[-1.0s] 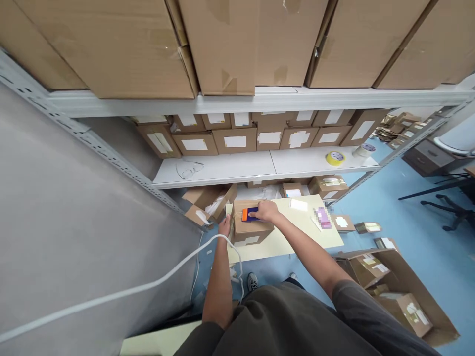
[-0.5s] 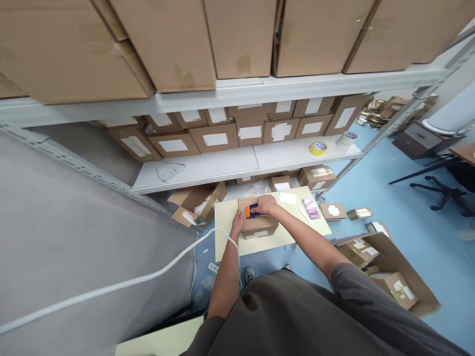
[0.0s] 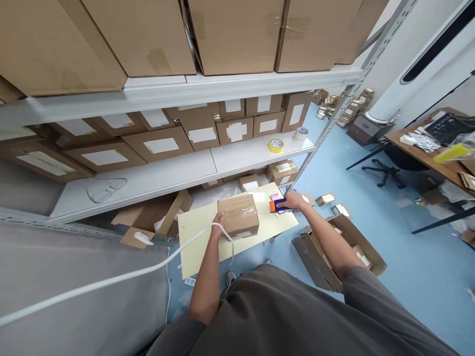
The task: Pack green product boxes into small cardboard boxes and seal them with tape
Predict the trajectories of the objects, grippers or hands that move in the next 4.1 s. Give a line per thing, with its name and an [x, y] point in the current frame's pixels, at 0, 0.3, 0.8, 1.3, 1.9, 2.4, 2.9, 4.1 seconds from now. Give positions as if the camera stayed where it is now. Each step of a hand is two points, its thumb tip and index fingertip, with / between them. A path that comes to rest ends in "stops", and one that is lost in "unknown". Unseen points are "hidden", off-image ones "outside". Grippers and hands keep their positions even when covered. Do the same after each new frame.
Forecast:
small cardboard box: [238, 216] [221, 220] [213, 230] [235, 225] [234, 224] [210, 232] [221, 228] [222, 223]
orange and blue tape dispenser: [279, 206] [245, 208] [209, 228] [250, 217] [274, 212] [208, 225] [228, 219] [270, 224]
left hand: [223, 212]/[226, 211] [198, 220]/[201, 221] [188, 234]/[190, 232] [213, 226]/[212, 226] [212, 226]/[213, 226] [183, 230]/[187, 228] [202, 224]/[202, 220] [206, 218]/[207, 218]
right hand: [278, 205]/[287, 204] [241, 209]/[251, 207] [201, 232]/[209, 222] [246, 219]/[254, 213] [268, 213]/[277, 211] [198, 229]/[207, 218] [224, 221]/[233, 213] [250, 213]/[249, 214]

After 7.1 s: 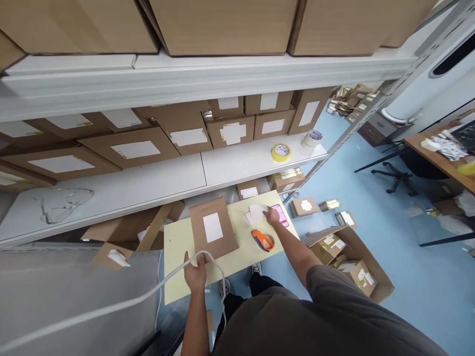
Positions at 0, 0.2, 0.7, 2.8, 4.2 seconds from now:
white shipping label: [257, 213] [257, 211] [257, 216] [221, 226] [239, 233]
white label sheet: hidden hidden hidden [249, 221] [259, 215]
left hand: [202, 253]/[190, 249] [211, 235]/[204, 227] [255, 216]/[256, 215] [223, 228]/[216, 227] [236, 229]/[223, 220]
right hand: [262, 211]/[265, 210] [263, 211]/[265, 210] [257, 228]/[254, 217] [248, 217]/[245, 208] [250, 237]/[249, 240]

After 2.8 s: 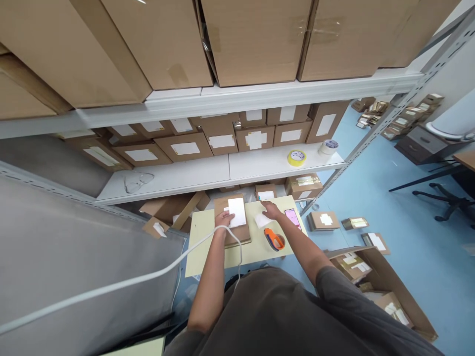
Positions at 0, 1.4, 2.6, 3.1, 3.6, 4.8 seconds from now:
white shipping label: [237, 212] [250, 215] [261, 220] [189, 213] [139, 251] [227, 227]
label backing paper: hidden hidden hidden [251, 218] [168, 221] hidden
left hand: [238, 213]/[233, 213] [248, 213]/[239, 206] [259, 224]/[259, 227] [182, 217]/[185, 222] [123, 259]/[134, 259] [225, 214]/[224, 216]
right hand: [261, 212]/[259, 204] [258, 219]/[258, 224] [255, 224]/[259, 227] [251, 219]/[257, 217] [165, 219]/[172, 218] [228, 235]/[233, 242]

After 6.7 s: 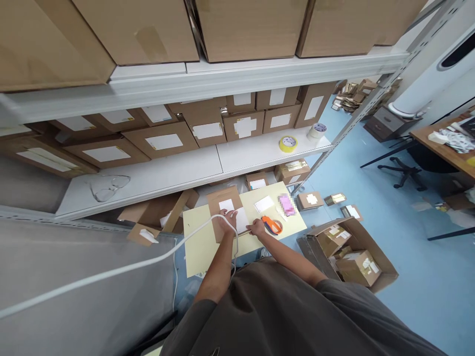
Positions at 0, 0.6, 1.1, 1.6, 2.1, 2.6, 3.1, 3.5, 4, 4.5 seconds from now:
small cardboard box: [228, 213] [228, 213] [229, 212] [207, 220] [215, 209] [307, 215] [349, 230] [354, 247] stops
left hand: [236, 209]/[235, 213] [235, 212]/[232, 207] [238, 223]/[236, 214] [196, 239]/[190, 229] [207, 238]/[198, 223] [313, 229]/[305, 213] [381, 226]/[370, 210] [361, 212]/[353, 198] [304, 205]/[299, 196] [240, 220]/[235, 212]
right hand: [242, 226]/[251, 223] [248, 222]/[248, 218] [248, 237]/[245, 227] [222, 232]/[227, 226] [224, 239]/[227, 229] [331, 253]/[334, 248] [396, 262]/[394, 261] [380, 253]/[380, 248] [335, 215]/[335, 207] [275, 215]/[274, 204]

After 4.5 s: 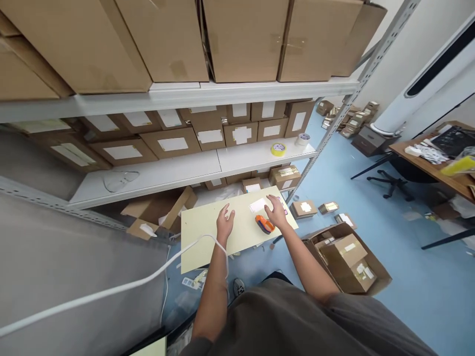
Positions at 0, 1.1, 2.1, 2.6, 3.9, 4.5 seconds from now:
orange and blue tape dispenser: [265, 223] [264, 214] [249, 204] [250, 181] [249, 157] [249, 157]
left hand: [234, 210]/[230, 204] [247, 221]/[245, 220] [230, 194]/[233, 197] [228, 177]/[219, 172] [179, 273]/[168, 274] outside
right hand: [266, 206]/[265, 197] [266, 220]/[265, 215] [248, 211]/[249, 205] [254, 186]/[254, 181] [209, 197]/[203, 192] outside

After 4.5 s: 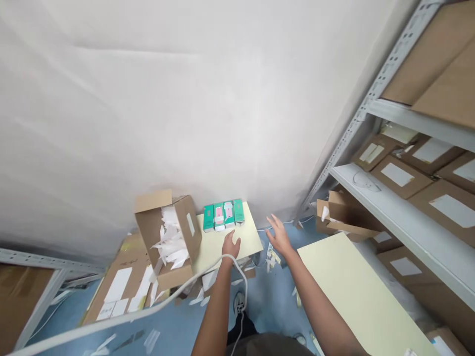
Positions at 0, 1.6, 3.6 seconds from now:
green product box: [238, 211] [255, 216] [374, 282]
left hand: [239, 238]/[237, 230] [253, 228]/[252, 223] [375, 277]/[374, 271]
right hand: [268, 229]/[266, 218] [257, 226]/[258, 216] [371, 280]/[378, 284]

